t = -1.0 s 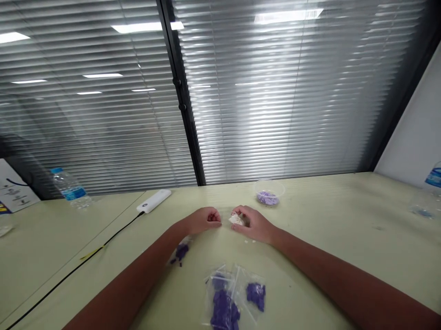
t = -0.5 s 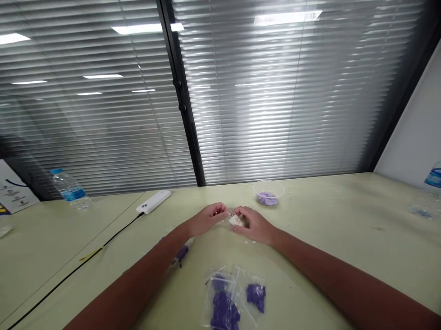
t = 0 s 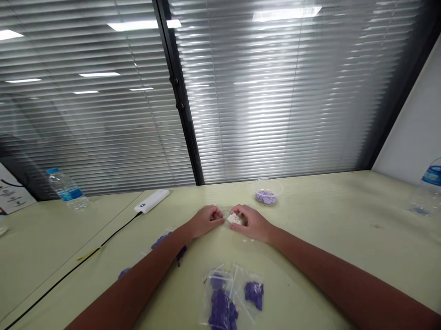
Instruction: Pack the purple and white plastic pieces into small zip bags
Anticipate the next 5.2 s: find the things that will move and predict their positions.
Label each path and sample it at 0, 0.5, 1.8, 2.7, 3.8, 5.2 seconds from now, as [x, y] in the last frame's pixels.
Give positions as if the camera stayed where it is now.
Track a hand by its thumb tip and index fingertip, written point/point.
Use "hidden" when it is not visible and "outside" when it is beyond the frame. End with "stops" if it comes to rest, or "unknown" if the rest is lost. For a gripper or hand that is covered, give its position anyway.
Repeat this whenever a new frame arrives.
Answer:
small zip bag of white plastic pieces: [234, 218] [234, 218] [252, 217] [262, 226] [260, 226] [254, 231]
left hand: [224, 221]/[221, 220] [225, 220]/[223, 222] [241, 239]/[241, 241] [240, 243]/[250, 242] [238, 232]/[239, 236] [241, 222]/[240, 230]
right hand: [231, 227]/[232, 217] [232, 227]/[232, 217] [248, 213]/[251, 218] [257, 226]/[258, 228] [256, 225]/[258, 229] [251, 237]/[252, 230]

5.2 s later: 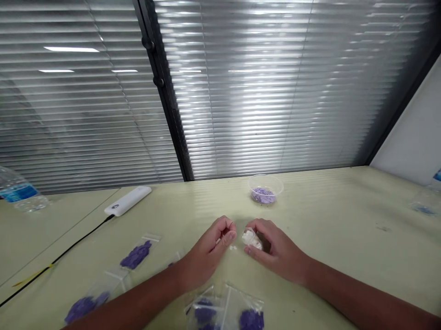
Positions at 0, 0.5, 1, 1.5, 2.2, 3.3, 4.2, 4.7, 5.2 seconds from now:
left hand: [235, 232]/[234, 240] [225, 243]/[231, 240] [230, 243]/[233, 244] [229, 243]/[232, 246] [233, 247]/[230, 250] [233, 247]/[228, 252] [240, 251]/[248, 248] [236, 250]/[240, 231] [244, 255]/[239, 260]
right hand: [248, 247]/[249, 238] [251, 242]/[251, 236] [249, 263]/[246, 249] [250, 258]/[246, 245] [249, 255]/[247, 245] [250, 255]/[248, 245] [249, 258]/[246, 245] [251, 252]/[244, 239] [251, 250]/[242, 229]

